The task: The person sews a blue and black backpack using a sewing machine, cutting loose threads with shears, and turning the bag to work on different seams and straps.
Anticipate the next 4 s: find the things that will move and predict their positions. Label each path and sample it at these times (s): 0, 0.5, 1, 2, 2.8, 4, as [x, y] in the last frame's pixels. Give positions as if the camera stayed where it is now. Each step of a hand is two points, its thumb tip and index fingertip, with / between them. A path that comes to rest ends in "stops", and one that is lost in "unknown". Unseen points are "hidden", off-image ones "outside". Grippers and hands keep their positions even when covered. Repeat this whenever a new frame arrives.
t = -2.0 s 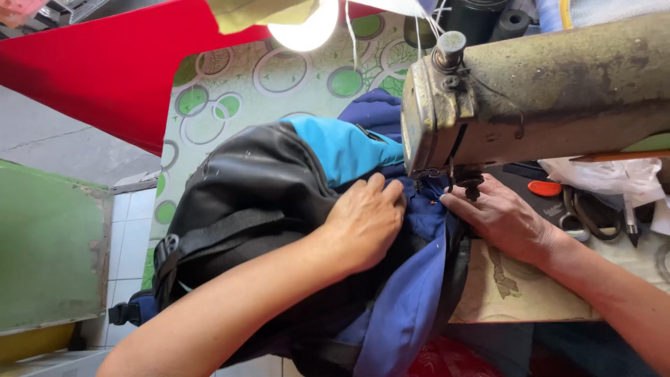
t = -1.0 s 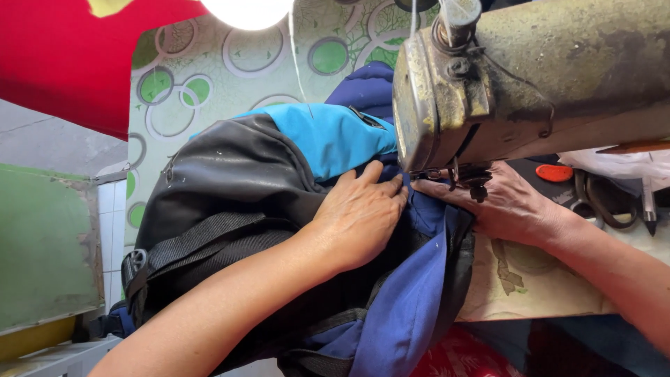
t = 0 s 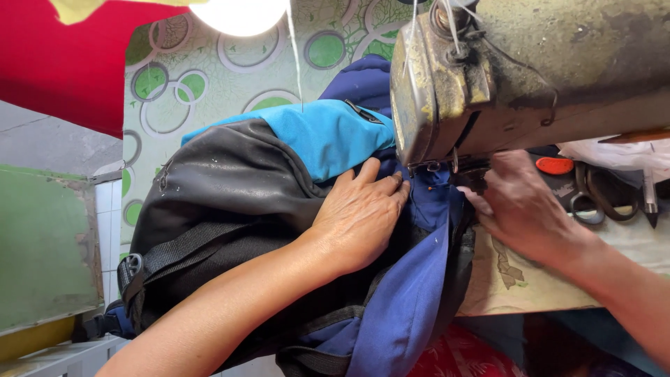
blue and black backpack: [304, 220] [311, 226] [311, 228] [317, 228] [314, 228] [306, 224]
left hand: [387, 209]/[405, 182] [383, 213]/[401, 201] [382, 213]/[407, 189] [380, 217]/[391, 212] [387, 204]/[393, 207] [400, 210]/[408, 187]
right hand: [464, 194]/[486, 197] [460, 251]/[437, 216] [445, 239]/[434, 209] [460, 217]/[444, 188] [464, 233]/[446, 199] [481, 198]/[439, 176]

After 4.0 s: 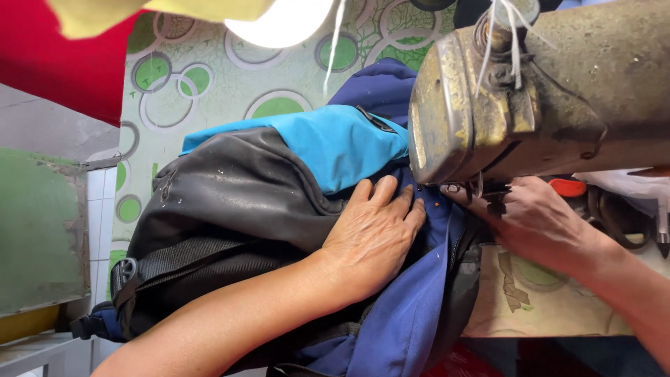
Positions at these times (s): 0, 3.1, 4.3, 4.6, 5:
left hand: [409, 224]/[419, 199] [400, 218]/[398, 220] [388, 272]/[398, 250] [390, 251]/[396, 227] [399, 237]/[399, 231]
right hand: [490, 213]/[448, 189] [520, 276]/[486, 236] [479, 228]/[428, 217] stops

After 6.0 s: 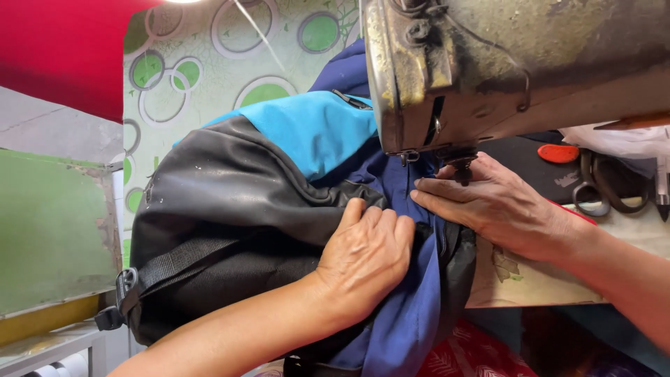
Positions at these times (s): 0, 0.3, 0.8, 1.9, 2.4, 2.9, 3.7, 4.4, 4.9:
blue and black backpack: [304, 225] [304, 223] [305, 223] [311, 220] [312, 220] [315, 220] [320, 218] [308, 218] [304, 216]
left hand: [395, 226]/[396, 242] [394, 224]/[393, 236] [401, 227]/[400, 234] [403, 227]/[407, 230] [402, 226]/[404, 231] [401, 227]/[402, 234] [397, 229]/[400, 235] [400, 221]/[402, 229] [400, 222]/[399, 229]
right hand: [454, 195]/[418, 192] [457, 188]/[416, 183] [451, 203]/[418, 198] [479, 205]/[418, 199] [477, 238]/[466, 228] [468, 237]/[456, 224] [466, 234]/[448, 198] [500, 193]/[465, 180] [432, 213]/[417, 192]

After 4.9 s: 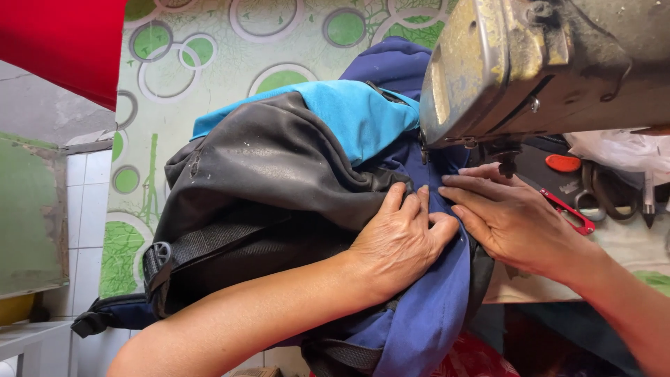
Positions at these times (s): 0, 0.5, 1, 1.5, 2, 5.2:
left hand: [430, 217]/[429, 224] [435, 211]/[433, 224] [443, 216]/[440, 224] [447, 217]/[444, 223] [445, 217]/[445, 223] [443, 221]/[441, 219]
right hand: [457, 212]/[443, 190] [457, 215]/[442, 188] [463, 211]/[445, 190] [473, 210]/[452, 189] [471, 204]/[456, 188] unknown

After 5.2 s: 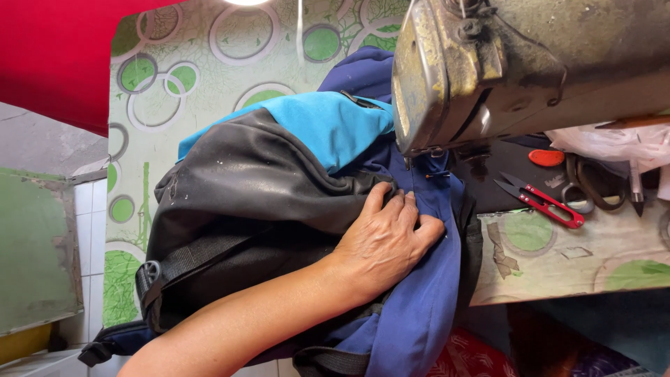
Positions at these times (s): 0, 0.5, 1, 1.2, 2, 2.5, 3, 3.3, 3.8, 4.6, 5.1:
blue and black backpack: [316, 217] [315, 211] [318, 216] [320, 215] [317, 210] [317, 209] [320, 206] [322, 207] [324, 206] stops
left hand: [420, 222]/[418, 221] [404, 223]/[412, 219] [387, 248]/[410, 219] [386, 243]/[410, 217] [390, 221]/[400, 177] [393, 214]/[398, 179] [394, 213]/[395, 181] [394, 215]/[410, 169] [395, 214]/[406, 171] [398, 209]/[406, 169] [398, 207]/[407, 166]

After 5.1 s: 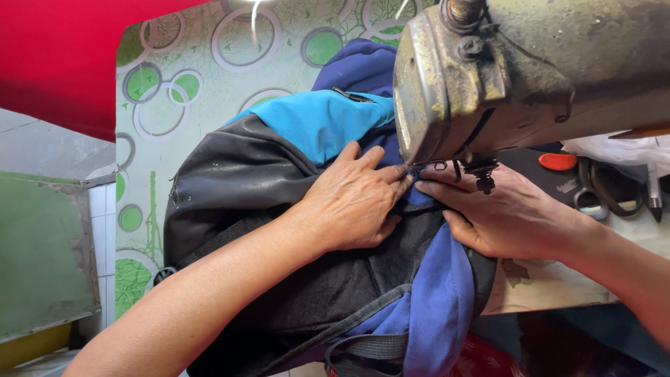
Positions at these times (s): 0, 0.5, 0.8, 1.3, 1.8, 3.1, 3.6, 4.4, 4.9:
left hand: [399, 221]/[408, 178] [400, 220]/[409, 177] [400, 220]/[404, 179] [400, 218]/[400, 182] [403, 218]/[395, 188] [396, 216]/[391, 191] [393, 216]/[385, 194] [395, 200]/[388, 194] [398, 200]/[391, 187]

